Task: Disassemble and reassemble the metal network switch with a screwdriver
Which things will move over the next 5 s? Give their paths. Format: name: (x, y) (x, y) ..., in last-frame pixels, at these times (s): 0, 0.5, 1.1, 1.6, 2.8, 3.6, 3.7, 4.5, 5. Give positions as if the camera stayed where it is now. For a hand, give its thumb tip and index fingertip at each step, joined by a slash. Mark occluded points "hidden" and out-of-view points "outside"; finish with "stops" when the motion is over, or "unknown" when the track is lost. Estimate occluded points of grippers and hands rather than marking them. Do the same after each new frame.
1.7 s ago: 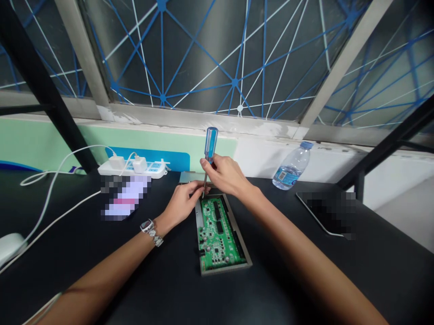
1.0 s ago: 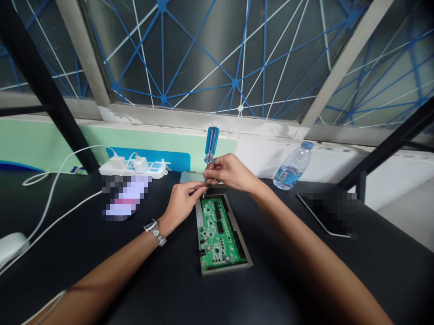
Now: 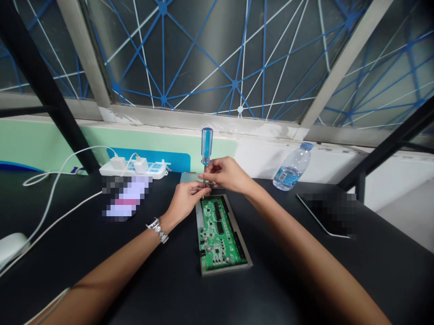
blue-handled screwdriver: (205, 161) (207, 161) (208, 160) (207, 162) (207, 162) (209, 162) (209, 161) (217, 156) (255, 188)
left hand: (211, 190)/(211, 190) (208, 189)/(210, 189) (209, 189)/(210, 190) (208, 189)/(207, 197) (213, 190)/(214, 193) (215, 188)/(216, 195) (214, 189)/(215, 191) (199, 191)/(201, 190) (200, 212)/(202, 210)
right hand: (201, 176)/(207, 178) (202, 177)/(201, 178) (202, 178)/(207, 178) (195, 180)/(193, 180) (199, 179)/(207, 179) (198, 178)/(204, 180) (200, 179)/(209, 180) (209, 174)/(209, 177) (234, 194)/(244, 193)

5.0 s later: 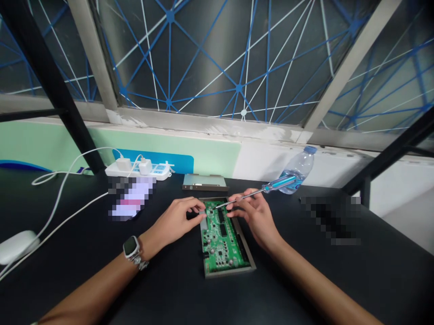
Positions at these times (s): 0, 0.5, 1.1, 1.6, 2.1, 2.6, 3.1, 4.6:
blue-handled screwdriver: (259, 191) (258, 194) (260, 197) (257, 198) (261, 195) (262, 195) (263, 196) (248, 201)
small silver screw: hidden hidden (210, 207) (209, 208) (180, 207) (180, 207) hidden hidden
left hand: (205, 214)/(207, 212) (207, 213)/(209, 216) (206, 210)/(208, 212) (203, 210)/(206, 211) (179, 204)/(179, 207) (180, 204)/(183, 207) (179, 207)/(183, 211) (208, 195)/(212, 197)
right hand: (238, 197)/(248, 196) (237, 200)/(246, 199) (238, 199)/(249, 199) (237, 198)/(240, 202) (238, 197)/(242, 200) (236, 200)/(241, 202) (237, 199)/(242, 202) (222, 220)/(232, 223)

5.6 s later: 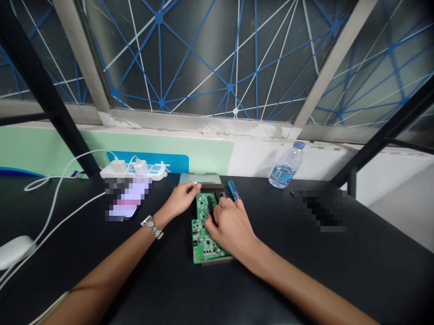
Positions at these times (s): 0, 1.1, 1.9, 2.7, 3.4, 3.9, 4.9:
green circuit board: (210, 228) (208, 201) (209, 207) (216, 196) (216, 210) (217, 206) (211, 205)
left hand: (201, 185)/(202, 192) (202, 185)/(211, 190) (210, 194)/(215, 198) (200, 188)/(203, 174) (213, 201)/(218, 190) (212, 197)/(216, 186) (206, 229)/(217, 222)
right hand: (212, 215)/(216, 221) (210, 191)/(213, 205) (214, 223)/(212, 200) (231, 209)/(230, 186) (225, 228)/(223, 201) (218, 234)/(216, 185) (226, 206)/(221, 187)

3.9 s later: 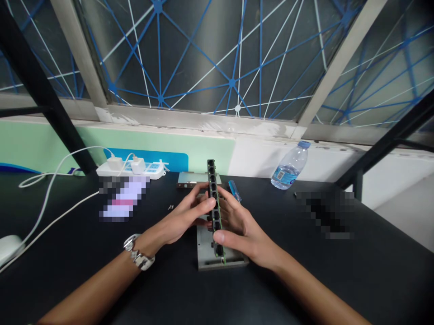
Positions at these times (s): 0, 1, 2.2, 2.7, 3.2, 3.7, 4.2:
green circuit board: (216, 209) (208, 208) (209, 207) (214, 198) (212, 191) (216, 204) (210, 204)
left hand: (211, 199)/(215, 186) (203, 233)/(216, 225) (197, 204)/(195, 161) (203, 203)/(201, 198) (195, 190)/(190, 201) (194, 196)/(195, 193) (195, 196)/(198, 192)
right hand: (216, 240)/(215, 185) (226, 209)/(221, 188) (215, 232)/(220, 209) (229, 200)/(232, 199) (225, 203)/(231, 204) (231, 205)/(231, 190) (227, 211)/(224, 187)

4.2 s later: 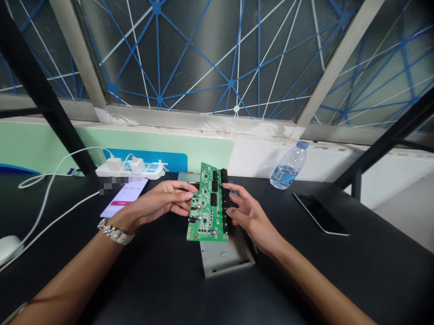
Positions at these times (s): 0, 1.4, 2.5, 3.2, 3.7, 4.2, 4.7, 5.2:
green circuit board: (209, 204) (214, 199) (204, 199) (202, 196) stops
left hand: (194, 196)/(197, 192) (197, 196)/(207, 179) (209, 199)/(207, 184) (208, 192)/(206, 183) (208, 195)/(207, 183) (205, 192)/(205, 181) stops
right hand: (226, 211)/(223, 187) (223, 205)/(224, 189) (213, 247)/(212, 199) (215, 244)/(212, 242) (215, 244)/(212, 243) (212, 247)/(209, 250) stops

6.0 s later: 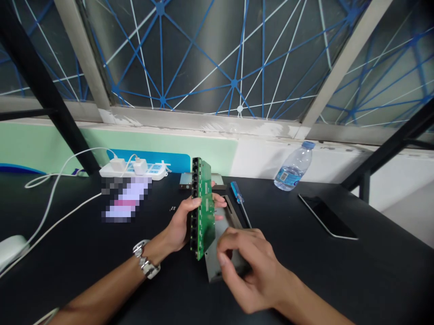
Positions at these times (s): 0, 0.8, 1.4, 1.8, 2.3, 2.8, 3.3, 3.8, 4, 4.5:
green circuit board: (203, 208) (210, 209) (206, 224) (205, 206) (207, 211) (206, 215) (203, 220) (200, 219) (202, 220) (212, 218)
left hand: (200, 196)/(216, 187) (190, 183)/(203, 191) (203, 193)/(208, 207) (190, 181)/(197, 187) (195, 187)/(205, 188) (195, 188)/(223, 194) (190, 187)/(221, 193) unknown
right hand: (224, 259)/(222, 260) (216, 235)/(223, 200) (198, 295)/(208, 206) (220, 226)/(218, 197) (217, 225)/(215, 195) (214, 244)/(217, 191) (210, 260)/(215, 194) (203, 275)/(218, 191) (201, 281)/(217, 193) (209, 266)/(218, 194)

